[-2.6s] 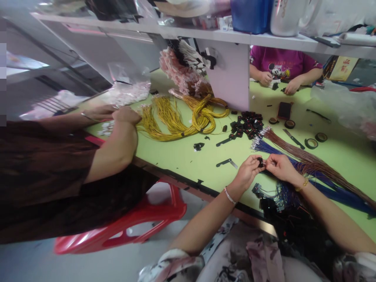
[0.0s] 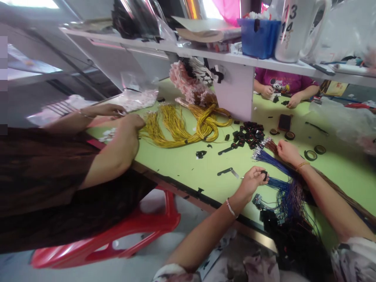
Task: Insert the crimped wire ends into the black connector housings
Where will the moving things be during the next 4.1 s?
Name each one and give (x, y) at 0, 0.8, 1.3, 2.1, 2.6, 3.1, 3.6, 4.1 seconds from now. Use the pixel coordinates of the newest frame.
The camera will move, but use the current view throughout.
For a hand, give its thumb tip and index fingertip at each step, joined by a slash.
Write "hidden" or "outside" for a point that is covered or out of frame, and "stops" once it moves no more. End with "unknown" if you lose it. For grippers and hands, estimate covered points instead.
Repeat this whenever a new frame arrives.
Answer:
black connector housing: hidden hidden hidden hidden hidden (236, 144) (250, 155) (261, 172)
brown crimped wire: (278, 149) (271, 169) (269, 171) (268, 173) hidden hidden hidden hidden
left hand: (268, 173)/(264, 171) (264, 170)/(263, 167) (264, 170)/(262, 168) (265, 171)/(263, 169) (315, 244)/(329, 240) (239, 146)/(235, 141) (251, 157)/(249, 148) (260, 173)/(260, 166)
right hand: (278, 146)/(279, 148) (271, 171)/(273, 173) (270, 172)/(271, 174) (268, 173)/(270, 176) (269, 175)/(271, 176) (270, 177)/(270, 180) (266, 172)/(267, 175) (268, 177)/(269, 179)

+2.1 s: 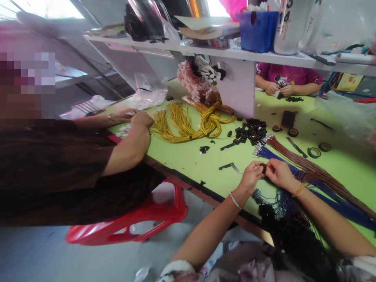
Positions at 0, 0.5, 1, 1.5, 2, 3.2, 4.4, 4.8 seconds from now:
black connector housing: hidden hidden (237, 140) (250, 151) (260, 168) (259, 170) (264, 166) (262, 166)
blue crimped wire: hidden hidden hidden (263, 168) (266, 172) (265, 173) (277, 176) hidden
dark blue crimped wire: hidden hidden hidden hidden hidden hidden (270, 151) (267, 161)
left hand: (264, 167)/(262, 165) (312, 240)/(327, 238) (240, 142)/(237, 137) (251, 152)/(249, 144) (259, 168)/(259, 162) (261, 170)/(258, 165) (266, 168)/(264, 162) (260, 167)/(260, 161)
right hand: (268, 169)/(269, 172) (269, 171)/(271, 172) (270, 174)/(270, 176) (265, 168)/(266, 171) (267, 172)/(268, 174) (264, 173)/(265, 176) (271, 152)/(271, 153) (266, 162)/(267, 164)

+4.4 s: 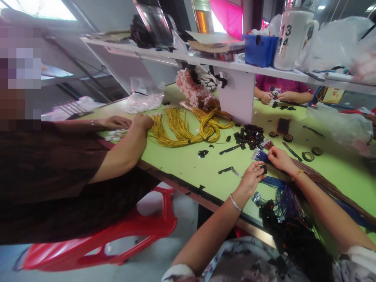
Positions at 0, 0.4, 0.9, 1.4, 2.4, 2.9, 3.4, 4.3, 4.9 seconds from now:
black connector housing: (264, 168) (261, 169) (261, 170) (262, 170) (263, 172) (263, 172) (263, 172) (264, 176) hidden
dark blue crimped wire: (269, 155) (267, 163) (267, 171) (267, 172) (276, 180) hidden hidden hidden hidden
brown crimped wire: hidden hidden hidden hidden (276, 151) (265, 144) (270, 171) (268, 177) hidden
left hand: (266, 170)/(263, 165) (260, 169)/(260, 164) (260, 170)/(260, 164) (262, 170)/(261, 165) (265, 170)/(263, 168) (265, 171)/(263, 168) (263, 171)/(262, 167) (265, 173)/(265, 171) (268, 167)/(273, 162)
right hand: (269, 155)/(270, 157) (266, 165)/(267, 167) (269, 173)/(270, 175) (268, 174)/(269, 176) (276, 151)/(277, 153) (264, 146)/(265, 149) (271, 172)/(272, 174) (269, 175)/(270, 178) (268, 181)/(268, 182)

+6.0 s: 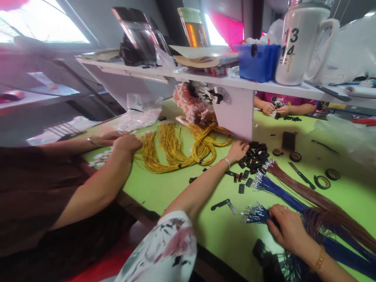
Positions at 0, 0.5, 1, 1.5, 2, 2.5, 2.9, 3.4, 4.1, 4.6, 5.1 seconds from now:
black connector housing: hidden hidden hidden hidden (246, 185) (249, 201) (252, 207) (260, 212) (262, 217) (259, 216) (265, 212)
pile of black connector housings: (254, 158) (254, 164) (241, 180) stops
blue crimped wire: hidden hidden hidden hidden hidden hidden (265, 211) (268, 216) (268, 219) (269, 214) (283, 225)
left hand: (248, 146)/(247, 147) (268, 150)/(269, 149) (251, 163)/(254, 160) (252, 187)/(251, 186) (248, 189)/(247, 182) (250, 203)/(247, 195) (252, 205)/(251, 199) (259, 211)/(261, 204) (263, 214)/(260, 208) (263, 215)/(259, 209) (267, 210)/(264, 205)
right hand: (271, 220)/(272, 221) (271, 221)/(270, 221) (272, 220)/(274, 219) (279, 217)/(280, 218) (281, 214)/(281, 217) (282, 210)/(284, 214) (266, 212)/(268, 215) (270, 218)/(274, 224) (268, 218)/(270, 224) (270, 207)/(272, 211) (279, 187)/(280, 189)

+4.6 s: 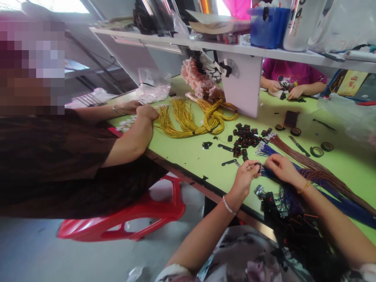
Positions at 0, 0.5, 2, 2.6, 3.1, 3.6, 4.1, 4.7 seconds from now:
black connector housing: (258, 168) (263, 166) (264, 169) (267, 167) (266, 168) (266, 167) (266, 166) (268, 169)
blue crimped wire: (266, 168) (277, 174) hidden hidden hidden hidden hidden hidden
dark blue crimped wire: hidden (277, 154) (268, 169) (280, 175) (280, 174) (279, 173) hidden hidden
brown crimped wire: hidden hidden hidden (281, 145) (285, 146) (271, 141) (274, 167) (273, 169)
left hand: (262, 166)/(258, 164) (265, 163)/(263, 162) (266, 166)/(263, 166) (270, 163)/(267, 162) (269, 165)/(267, 164) (268, 164)/(266, 163) (267, 164)/(267, 162) (270, 167)/(267, 165)
right hand: (268, 164)/(269, 167) (277, 152)/(278, 154) (268, 171)/(271, 175) (281, 144)/(282, 146) (288, 142)/(288, 143) (270, 143)/(271, 146) (274, 167)/(277, 169) (273, 170)/(274, 173)

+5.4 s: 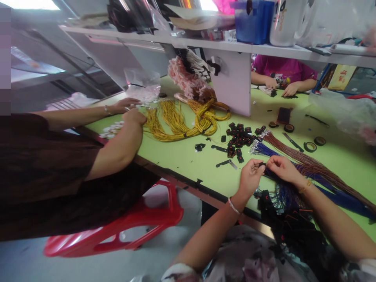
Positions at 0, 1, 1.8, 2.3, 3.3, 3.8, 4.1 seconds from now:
black connector housing: (240, 159) (237, 156) (262, 161) stops
blue crimped wire: hidden hidden (268, 164) (267, 166) (275, 172) (275, 172) hidden
dark blue crimped wire: hidden hidden hidden hidden (274, 151) (266, 150) (270, 162)
left hand: (267, 168)/(266, 165) (238, 161)/(240, 158) (262, 163)/(264, 155) (265, 167)/(264, 158) (267, 161)/(265, 158) (263, 163)/(262, 157) (264, 163)/(264, 157)
right hand: (269, 165)/(271, 169) (270, 166)/(272, 169) (269, 166)/(273, 170) (268, 167)/(270, 171) (274, 147)/(274, 149) (265, 150)/(266, 152) (271, 164)/(274, 168)

